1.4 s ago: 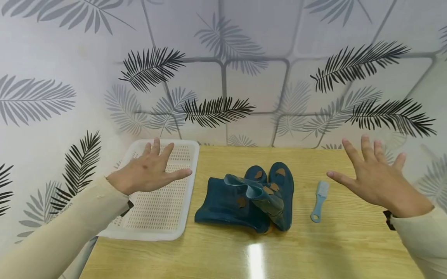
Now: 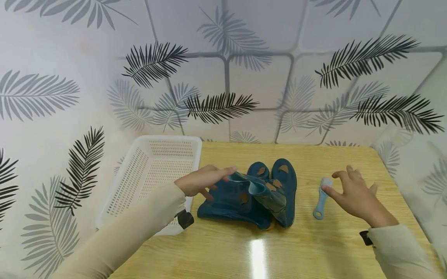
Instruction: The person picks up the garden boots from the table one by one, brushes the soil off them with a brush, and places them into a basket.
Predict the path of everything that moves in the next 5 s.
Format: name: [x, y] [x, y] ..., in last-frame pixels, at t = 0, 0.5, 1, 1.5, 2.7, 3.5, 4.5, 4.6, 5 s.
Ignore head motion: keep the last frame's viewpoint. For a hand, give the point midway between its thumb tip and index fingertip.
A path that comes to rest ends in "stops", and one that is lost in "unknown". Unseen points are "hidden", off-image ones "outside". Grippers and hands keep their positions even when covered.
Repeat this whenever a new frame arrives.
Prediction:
light blue brush: [323, 198] [323, 198] [323, 198] [323, 198] [323, 196] [314, 196] [317, 186] [316, 185] [324, 177]
left hand: [234, 171] [238, 172] [244, 174] [242, 181] [245, 174] [241, 174] stops
right hand: [320, 177] [317, 182] [316, 187] [315, 191] [312, 201] [315, 206] [318, 190] [318, 188] [318, 181]

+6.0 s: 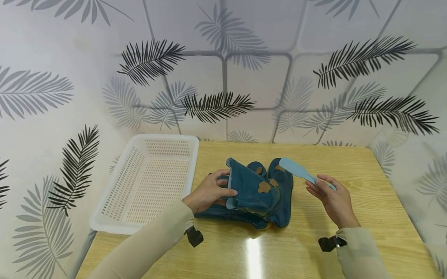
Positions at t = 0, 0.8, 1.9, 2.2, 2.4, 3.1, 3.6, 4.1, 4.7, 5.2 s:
light blue brush: [307, 174] [297, 176] [278, 185] [284, 186] [286, 184] [287, 187] [281, 188] [284, 183] [286, 185] [287, 189]
right hand: [309, 175] [304, 171] [286, 176] [292, 177] [294, 175] [295, 177] [290, 177] [293, 174] [295, 176] [295, 178]

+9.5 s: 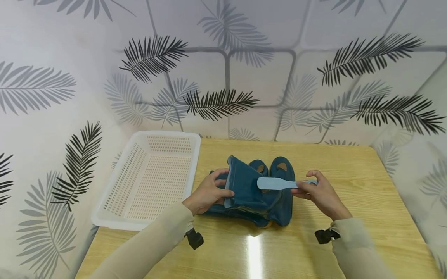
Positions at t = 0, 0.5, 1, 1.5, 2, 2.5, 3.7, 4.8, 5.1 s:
light blue brush: [287, 184] [285, 183] [292, 181] [298, 185] [295, 186] [294, 185] [298, 181] [300, 180] [295, 177]
right hand: [297, 176] [296, 175] [301, 175] [307, 177] [305, 177] [305, 178] [308, 175] [309, 173] [305, 171]

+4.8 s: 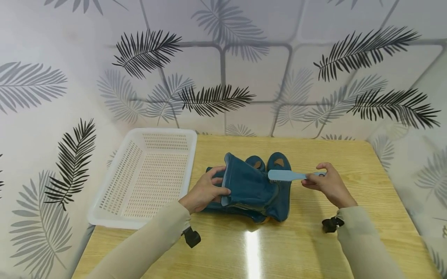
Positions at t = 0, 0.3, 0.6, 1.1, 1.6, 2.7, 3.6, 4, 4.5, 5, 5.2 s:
light blue brush: [297, 176] [292, 173] [297, 174] [295, 175] [292, 174] [298, 170] [305, 177] [312, 175] [318, 181] [315, 184] [319, 185]
right hand: [305, 168] [301, 166] [305, 167] [303, 167] [301, 166] [308, 165] [313, 170] [319, 171] [324, 175] [321, 179] [325, 180]

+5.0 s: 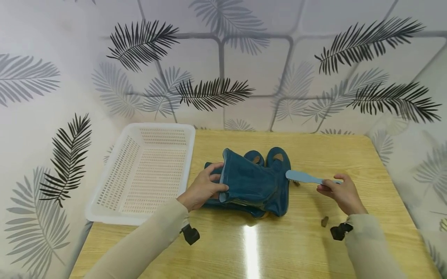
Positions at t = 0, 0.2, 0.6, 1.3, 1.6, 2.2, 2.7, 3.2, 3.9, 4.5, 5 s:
dark teal rubber garden boot: [258, 183] [259, 182] [264, 178] [271, 174] [272, 170] [254, 165] [246, 172] [242, 172] stops
light blue brush: [314, 179] [318, 180] [317, 183] [322, 181] [324, 180] [321, 179] [320, 179] [319, 172] [315, 161] [296, 161] [303, 160]
left hand: [228, 172] [230, 169] [240, 162] [258, 151] [258, 141] [240, 132] [232, 143] [225, 145] [222, 146] [222, 148] [225, 149]
right hand: [320, 174] [324, 175] [324, 178] [330, 177] [332, 177] [329, 177] [328, 176] [328, 170] [323, 160] [306, 157] [314, 156]

